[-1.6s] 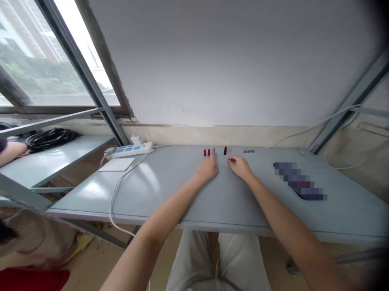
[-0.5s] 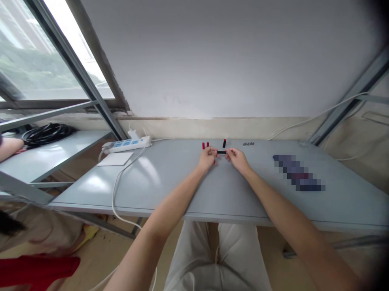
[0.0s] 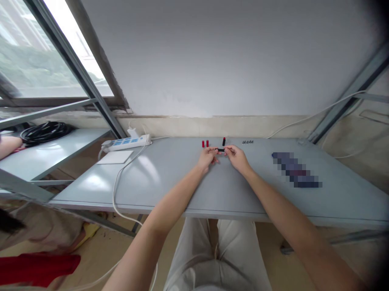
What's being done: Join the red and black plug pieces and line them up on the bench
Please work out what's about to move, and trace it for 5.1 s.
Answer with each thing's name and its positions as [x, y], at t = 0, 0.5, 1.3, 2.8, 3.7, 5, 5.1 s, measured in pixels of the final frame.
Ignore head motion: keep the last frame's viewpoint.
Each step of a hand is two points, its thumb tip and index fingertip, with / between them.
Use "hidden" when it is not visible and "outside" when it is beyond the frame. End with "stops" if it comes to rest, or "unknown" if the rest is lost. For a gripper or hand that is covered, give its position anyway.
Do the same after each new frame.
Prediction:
black plug piece: [221, 150] [220, 149] [217, 148] [223, 143] stops
red plug piece: [207, 143] [207, 143] [207, 143] [207, 143] [207, 143] [212, 148] [214, 151]
left hand: [218, 151]/[219, 149] [216, 151]/[218, 149] [217, 148]/[217, 151] [225, 147]/[224, 146] [221, 150]/[221, 149] [208, 147]/[209, 148] [209, 149]/[210, 150]

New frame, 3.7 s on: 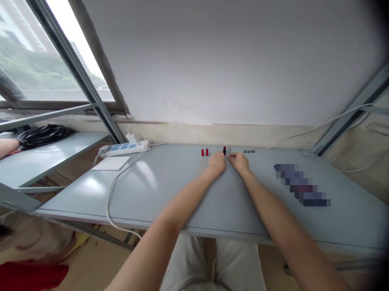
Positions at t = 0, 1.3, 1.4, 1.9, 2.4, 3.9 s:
red plug piece: [207, 152] [212, 158] [214, 161] [217, 159] [219, 152] [215, 158]
left hand: [221, 160]/[222, 158] [208, 156]/[209, 157] [209, 158]/[210, 159] [214, 161]/[214, 161] [217, 154]/[217, 152] [215, 155]/[214, 157]
right hand: [228, 157]/[229, 157] [228, 159]/[229, 162] [226, 159]/[226, 162] [223, 158]/[223, 161] [223, 148]/[223, 157] [229, 165]/[229, 165]

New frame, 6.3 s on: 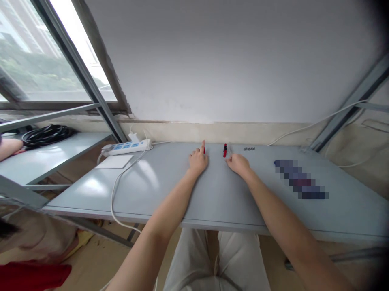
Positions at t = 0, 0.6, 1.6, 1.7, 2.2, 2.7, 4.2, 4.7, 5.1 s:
red plug piece: [204, 150] [214, 154] [213, 156] [214, 157] [219, 159] [224, 158] stops
left hand: [207, 156]/[204, 142] [209, 153]/[212, 151] [210, 154]/[212, 155] [210, 155]/[212, 155] [218, 156]/[219, 159] [225, 155]/[223, 157] [220, 159]/[220, 159] stops
right hand: [227, 160]/[229, 163] [221, 153]/[220, 159] [218, 160]/[219, 160] [221, 162]/[220, 161] [232, 160]/[232, 159] [230, 160]/[232, 160] [231, 158]/[232, 157] [233, 161]/[231, 160] [226, 161]/[225, 158]

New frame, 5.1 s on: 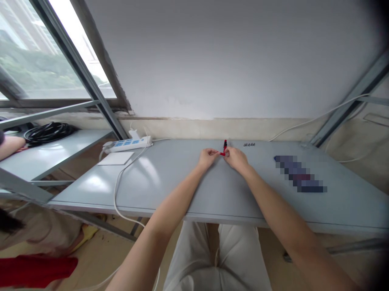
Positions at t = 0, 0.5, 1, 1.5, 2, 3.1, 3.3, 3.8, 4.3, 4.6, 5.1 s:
red plug piece: [222, 154] [213, 150] [200, 149] stops
left hand: [220, 153]/[219, 154] [220, 151]/[218, 155] [203, 151]/[202, 151] [205, 152]/[201, 153] [206, 153]/[201, 150] [225, 153]/[226, 149] [223, 151]/[225, 150] [218, 154]/[218, 154] stops
right hand: [225, 157]/[224, 154] [219, 155]/[218, 154] [218, 159]/[215, 154] [221, 156]/[218, 154] [236, 155]/[237, 155] [231, 153]/[234, 153] [231, 152]/[234, 152] [230, 152]/[232, 152] [230, 152]/[231, 152] stops

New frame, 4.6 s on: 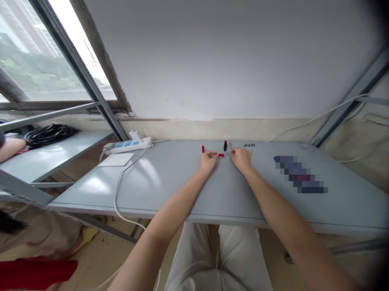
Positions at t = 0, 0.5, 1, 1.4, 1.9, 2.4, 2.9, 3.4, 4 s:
red plug piece: [221, 155] [221, 155] [220, 154] [219, 155] [220, 154] [222, 152] [213, 149] [209, 148] [208, 146]
left hand: [218, 155]/[218, 155] [218, 155]/[219, 155] [218, 154]/[218, 155] [218, 156]/[217, 155] [218, 154]/[217, 155] [215, 159]/[213, 158] [208, 154]/[203, 149] [207, 153]/[203, 154] [206, 157]/[205, 158]
right hand: [231, 154]/[231, 153] [231, 155]/[229, 154] [231, 155]/[229, 154] [230, 155]/[228, 155] [223, 156]/[221, 154] [224, 158]/[223, 156] [213, 155]/[213, 154] [209, 152]/[209, 152] [222, 155]/[221, 154]

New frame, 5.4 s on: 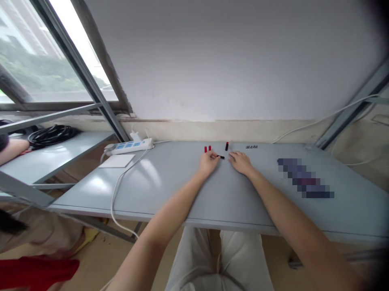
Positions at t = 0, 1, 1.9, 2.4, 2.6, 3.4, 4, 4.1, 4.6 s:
black plug piece: [221, 157] [220, 157] [222, 155] [218, 154] [218, 150] [213, 148] stops
left hand: [219, 157]/[218, 157] [216, 157]/[216, 157] [219, 155]/[218, 157] [214, 150]/[214, 152] [202, 147]/[205, 149] [213, 152]/[215, 155] [229, 154]/[228, 143] [228, 152]/[229, 146] [227, 156]/[229, 155]
right hand: [229, 158]/[228, 155] [232, 151]/[233, 153] [225, 154]/[226, 156] [221, 157]/[220, 156] [217, 156]/[216, 155] [222, 155]/[221, 153] [235, 155]/[233, 153] [233, 156]/[231, 153] [229, 156]/[227, 152]

